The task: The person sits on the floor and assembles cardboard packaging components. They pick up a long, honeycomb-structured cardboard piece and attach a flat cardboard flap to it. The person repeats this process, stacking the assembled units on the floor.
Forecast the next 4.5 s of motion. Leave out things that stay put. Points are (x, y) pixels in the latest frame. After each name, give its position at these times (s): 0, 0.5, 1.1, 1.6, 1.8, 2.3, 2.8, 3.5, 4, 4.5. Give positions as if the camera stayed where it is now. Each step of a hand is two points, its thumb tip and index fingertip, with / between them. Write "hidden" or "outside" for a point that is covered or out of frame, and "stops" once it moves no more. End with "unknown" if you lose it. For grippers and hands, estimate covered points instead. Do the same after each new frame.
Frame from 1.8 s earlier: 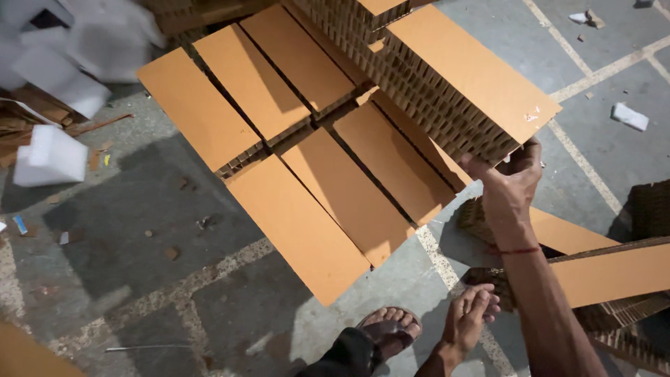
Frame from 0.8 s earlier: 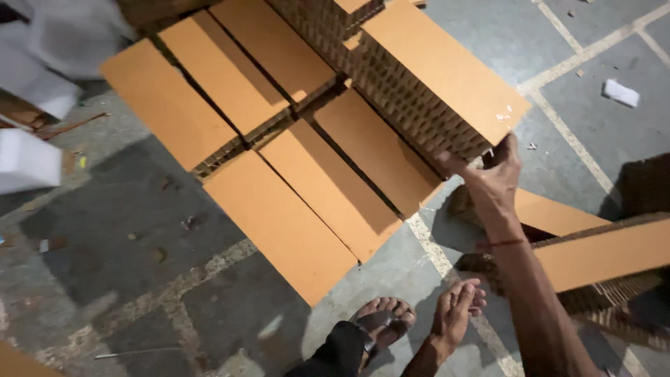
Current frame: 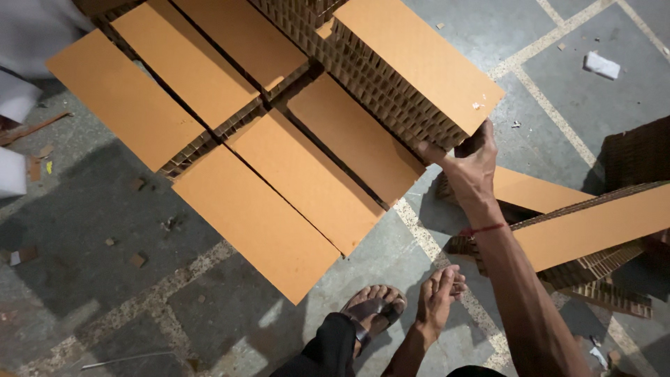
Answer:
assembled honeycomb cardboard unit: (368, 37) (350, 60) (350, 60) (350, 60) (350, 60) (350, 60) hidden hidden hidden hidden
long honeycomb cardboard plank with dented edge: (597, 228) (597, 228) (596, 220) (613, 218) (609, 210) (586, 199) (624, 257) stops
long honeycomb cardboard strip: hidden hidden hidden hidden hidden hidden outside outside (549, 376) outside
left hand: (447, 268)/(458, 267) (424, 266)/(435, 263) (424, 265)/(432, 262) (523, 255)/(500, 215) (541, 277)/(512, 215) (528, 261)/(519, 208) outside (523, 358)/outside (521, 353)/outside outside
right hand: (420, 148)/(459, 111) (462, 178)/(518, 155) (507, 253)/(512, 256) (507, 258)/(514, 247) (505, 300)/(516, 286) outside outside outside outside/(633, 356) outside

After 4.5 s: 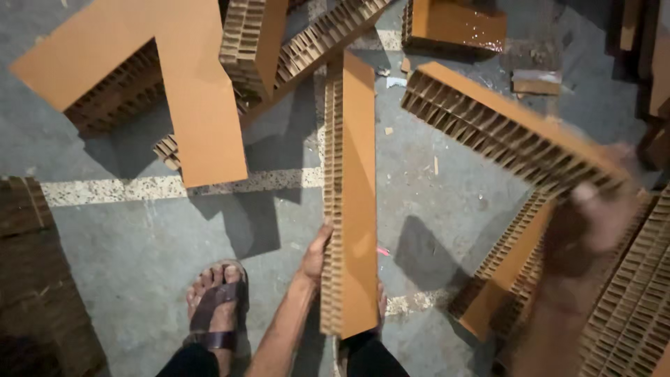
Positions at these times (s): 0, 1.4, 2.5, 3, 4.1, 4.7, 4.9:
long honeycomb cardboard strip: (351, 194) (395, 202) (396, 199) (395, 198) (392, 201) (387, 202) (382, 200)
short honeycomb cardboard block: (508, 131) (440, 226) (431, 219) (431, 225) (426, 227) (422, 227) (417, 231)
left hand: (329, 224)/(357, 228) (419, 269)/(399, 218) (418, 269)/(382, 213) (417, 271)/(385, 215) (413, 272)/(384, 216) (409, 272)/(385, 220) (405, 279)/(399, 243)
right hand: (565, 188)/(579, 157) (446, 295)/(440, 268) (439, 291)/(431, 266) (437, 295)/(428, 270) (431, 293)/(425, 266) (427, 297)/(426, 265) (425, 297)/(435, 264)

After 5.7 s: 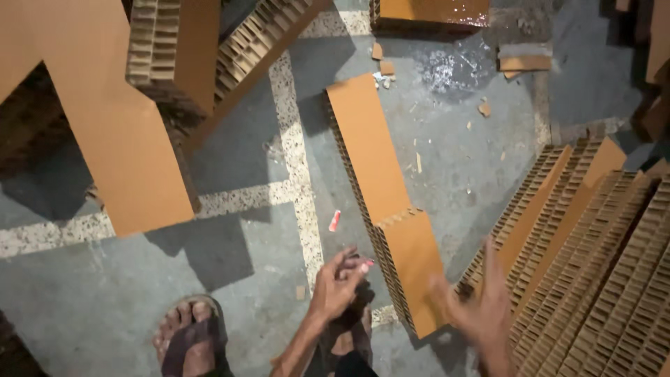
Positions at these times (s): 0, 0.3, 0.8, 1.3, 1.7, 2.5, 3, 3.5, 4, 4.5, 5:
short honeycomb cardboard block: (431, 15) (431, 15) (436, 53) (441, 92) (406, 130) (405, 124) (401, 118) (402, 115) stops
left hand: (363, 272)/(356, 251) (363, 271)/(355, 245) (369, 269)/(358, 241) (378, 268)/(367, 242) (382, 271)/(368, 244) (381, 267)/(366, 239) stops
right hand: (434, 281)/(492, 237) (409, 63)/outside (440, 15)/outside (403, 177)/(457, 145) (395, 194)/(444, 164) (381, 177)/(449, 132) (376, 167)/(423, 118) stops

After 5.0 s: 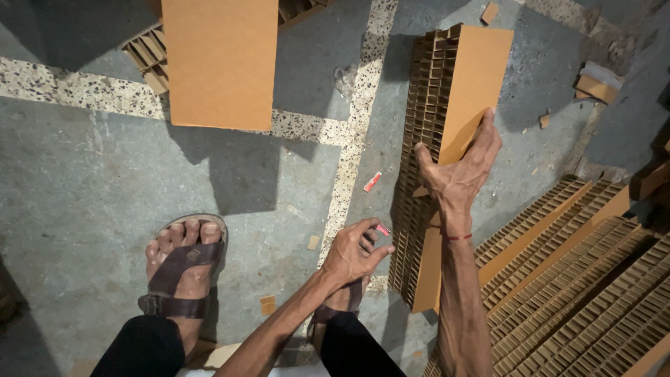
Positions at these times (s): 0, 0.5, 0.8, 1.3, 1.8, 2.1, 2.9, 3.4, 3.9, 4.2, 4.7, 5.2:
long honeycomb cardboard strip: (404, 176) (404, 176) (404, 176) (407, 179) (428, 160) (441, 158) (411, 158) (400, 152) (417, 151) stops
short honeycomb cardboard block: (425, 260) (425, 260) (425, 260) (431, 248) (415, 230) (404, 225) (386, 218) (375, 214) stops
short honeycomb cardboard block: (469, 102) (469, 102) (457, 99) (441, 93) (475, 92) (489, 101) (467, 101) (465, 96) (482, 102) (487, 100) (489, 105) (482, 104)
left hand: (391, 252)/(380, 221) (388, 252)/(378, 221) (387, 244)/(374, 219) (414, 269)/(377, 215) (411, 245)/(379, 194) (399, 233)/(375, 187) (385, 217)/(375, 190) (383, 209)/(377, 195) (412, 189)/(396, 150) (444, 131)/(418, 106) (456, 125)/(438, 121) (448, 122)/(432, 118)
right hand: (421, 146)/(492, 110) (420, 147)/(492, 113) (404, 143)/(489, 104) (452, 271)/(440, 260) (425, 271)/(400, 256) (406, 275)/(392, 256) (398, 248)/(404, 226) (382, 243)/(391, 227) (433, 232)/(433, 212) (470, 185)/(468, 167) (491, 149)/(470, 140) (482, 148)/(466, 138)

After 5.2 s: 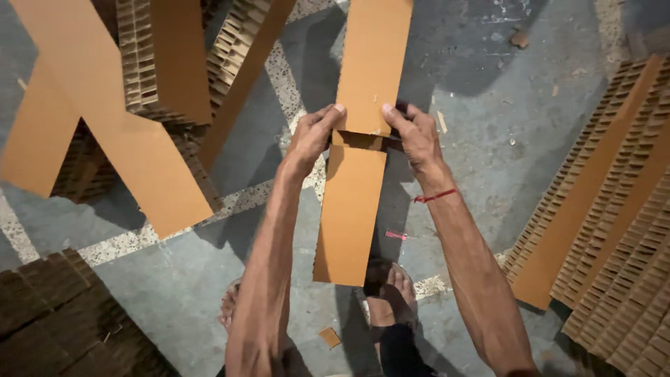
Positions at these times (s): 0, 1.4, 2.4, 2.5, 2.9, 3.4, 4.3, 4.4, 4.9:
long honeycomb cardboard strip: (357, 140) (357, 140) (313, 159) (316, 146) (335, 165) (328, 167) (368, 114) (367, 111) (364, 100)
short honeycomb cardboard block: (350, 215) (350, 215) (328, 233) (337, 228) (384, 250) (382, 248) (382, 235) (374, 229) (360, 221)
short honeycomb cardboard block: (374, 63) (369, 60) (316, 77) (314, 64) (329, 78) (312, 84) (381, 57) (384, 51) (389, 39)
left hand: (338, 106)/(343, 105) (333, 104)/(334, 102) (277, 232)/(287, 221) (281, 238)/(294, 226) (316, 269)/(309, 236) (322, 268)/(314, 231) (334, 276)/(356, 246) (329, 269)/(348, 248) (311, 267)/(324, 262)
right hand: (389, 108)/(381, 104) (380, 107)/(393, 92) (342, 249)/(334, 240) (368, 251)/(354, 244) (430, 278)/(394, 270) (426, 289)/(395, 262) (437, 321)/(364, 311) (434, 317)/(367, 309) (436, 308)/(380, 297)

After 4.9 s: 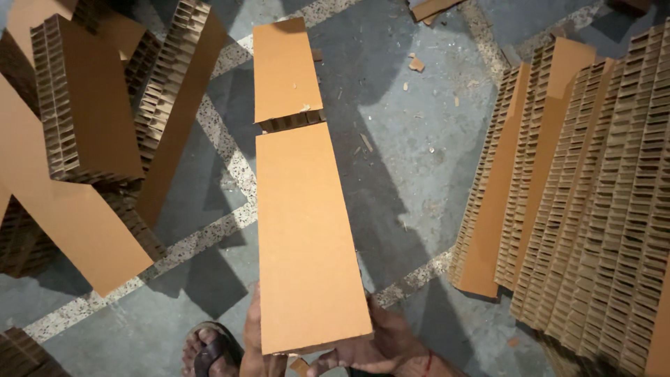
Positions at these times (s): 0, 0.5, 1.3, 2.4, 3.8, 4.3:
long honeycomb cardboard strip: (291, 126) (300, 128) outside hidden outside outside
short honeycomb cardboard block: (306, 232) (316, 233) (161, 319) outside hidden hidden
left hand: (272, 289)/(285, 283) (278, 277)/(296, 268) outside unknown
right hand: (370, 295)/(317, 294) (374, 296)/(327, 293) outside outside outside outside

